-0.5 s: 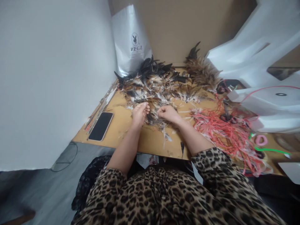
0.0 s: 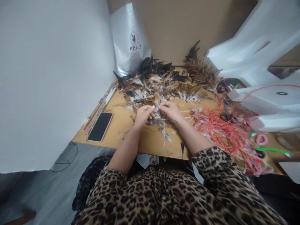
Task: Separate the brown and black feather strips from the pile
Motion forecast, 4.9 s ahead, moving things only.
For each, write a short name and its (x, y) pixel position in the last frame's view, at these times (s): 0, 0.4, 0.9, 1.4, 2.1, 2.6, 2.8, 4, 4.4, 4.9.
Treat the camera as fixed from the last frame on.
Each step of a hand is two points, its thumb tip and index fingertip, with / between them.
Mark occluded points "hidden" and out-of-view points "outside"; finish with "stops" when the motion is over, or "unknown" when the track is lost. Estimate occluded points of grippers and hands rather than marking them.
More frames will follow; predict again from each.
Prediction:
left hand: (154, 107)/(155, 109) (156, 109)/(156, 112) (156, 110)/(155, 110) (157, 110)/(156, 112) (157, 110)/(156, 112) (157, 111)/(157, 112) (157, 111)/(157, 111) (155, 108)/(156, 109) (159, 111)/(159, 113) (154, 109)/(154, 110)

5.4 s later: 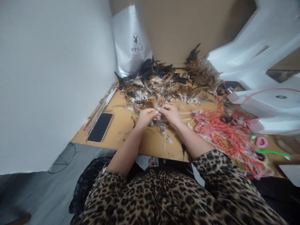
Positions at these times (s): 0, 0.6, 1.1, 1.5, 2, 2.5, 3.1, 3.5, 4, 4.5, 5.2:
small bunch of brown and black feathers: (157, 105) (156, 107) (156, 106) (153, 105) (153, 105) (153, 104) (156, 105) (157, 105) (157, 105) (153, 106) (143, 100)
left hand: (159, 112)/(159, 112) (158, 111)/(159, 113) (158, 112)/(159, 112) (155, 112)/(156, 111) (155, 112)/(156, 111) (155, 109)/(156, 110) (158, 110)/(158, 111) (160, 112)/(160, 115) (160, 113)/(160, 114) (156, 111)/(157, 111) (144, 105)/(144, 104)
right hand: (158, 109)/(160, 111) (163, 104)/(164, 102) (164, 103)/(165, 105) (166, 104)/(167, 104) (163, 106)/(163, 105) (161, 105)/(160, 106) (159, 107)/(161, 109) (158, 109)/(160, 112) (158, 109)/(159, 112) (157, 113)/(156, 109) (160, 113)/(160, 113)

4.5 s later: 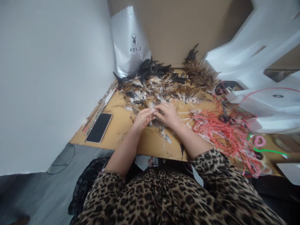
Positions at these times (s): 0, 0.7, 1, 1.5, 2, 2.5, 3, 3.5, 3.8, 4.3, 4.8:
small bunch of brown and black feathers: (152, 106) (142, 100) (142, 100) (143, 100) (148, 105) (150, 104) (155, 105) (159, 105) (159, 105) (151, 101) (151, 102)
left hand: (154, 111)/(155, 110) (142, 105)/(143, 104) (143, 105)/(144, 104) (144, 105)/(145, 104) (150, 110)/(151, 109) (150, 109)/(149, 109) (154, 110)/(154, 111) (157, 112)/(157, 114) (158, 113)/(158, 116) (151, 108)/(151, 110) (152, 109)/(152, 110)
right hand: (155, 113)/(154, 109) (158, 113)/(159, 113) (156, 125)/(158, 124) (157, 121)/(156, 121) (160, 108)/(161, 109) (157, 111)/(156, 111) (159, 107)/(163, 111) (157, 107)/(161, 111) (158, 107)/(162, 111) (156, 119)/(159, 119) (162, 107)/(164, 110)

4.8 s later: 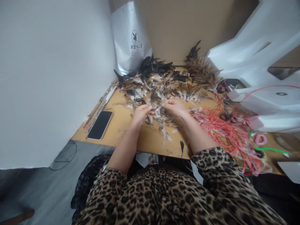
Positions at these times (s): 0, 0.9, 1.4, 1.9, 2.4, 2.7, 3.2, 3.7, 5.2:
small bunch of brown and black feathers: (152, 99) (155, 102) (159, 101) (149, 99) (147, 98) (146, 97) (155, 102) (155, 102) (145, 96)
left hand: (153, 107)/(153, 108) (154, 110)/(155, 109) (157, 110)/(158, 112) (151, 105)/(151, 107) (149, 104)/(149, 106) (149, 104)/(149, 105) (156, 109)/(156, 109) (155, 109)/(156, 109) (148, 103)/(148, 104)
right hand: (162, 104)/(165, 107) (158, 108)/(159, 109) (158, 106)/(160, 109) (158, 109)/(160, 111) (157, 115)/(157, 115) (159, 107)/(160, 109) (157, 106)/(159, 107) (158, 105)/(160, 107) (159, 107)/(159, 108)

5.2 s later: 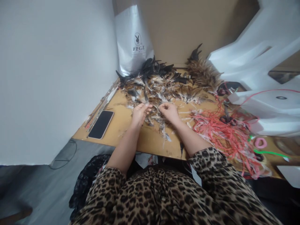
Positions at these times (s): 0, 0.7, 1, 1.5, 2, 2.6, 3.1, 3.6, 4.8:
small bunch of brown and black feathers: (146, 97) (152, 96) (150, 98) (156, 101) (158, 100) (160, 101) (153, 100) (157, 101) (156, 102)
left hand: (149, 105)/(149, 105) (154, 102)/(154, 102) (152, 104)/(152, 104) (156, 108)/(155, 109) (157, 108)/(157, 110) (160, 110)/(159, 113) (155, 106)/(155, 107) (159, 109)/(158, 111) (157, 109)/(156, 111)
right hand: (159, 108)/(160, 109) (160, 106)/(162, 106) (158, 106)/(159, 106) (160, 105)/(163, 107) (161, 104)/(164, 108) (160, 105)/(163, 109) (163, 102)/(166, 105) (158, 106)/(160, 108) (161, 103)/(161, 104)

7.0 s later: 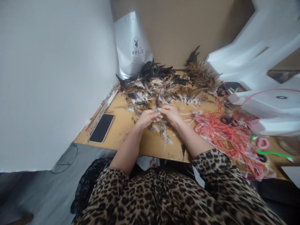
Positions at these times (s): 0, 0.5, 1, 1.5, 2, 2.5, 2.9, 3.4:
small bunch of brown and black feathers: (157, 104) (147, 101) (145, 99) (151, 101) (150, 103) (155, 104) (157, 105) (148, 100)
left hand: (160, 113)/(161, 116) (151, 106)/(152, 106) (150, 105)/(151, 106) (156, 109)/(156, 110) (156, 110)/(156, 111) (157, 111)/(158, 112) (160, 113)/(159, 115) (151, 106)/(152, 107)
right hand: (158, 109)/(161, 112) (159, 110)/(160, 111) (156, 116)/(156, 117) (160, 107)/(163, 109) (159, 107)/(160, 109) (160, 107)/(162, 109) (159, 109)/(160, 111) (159, 111)/(160, 113)

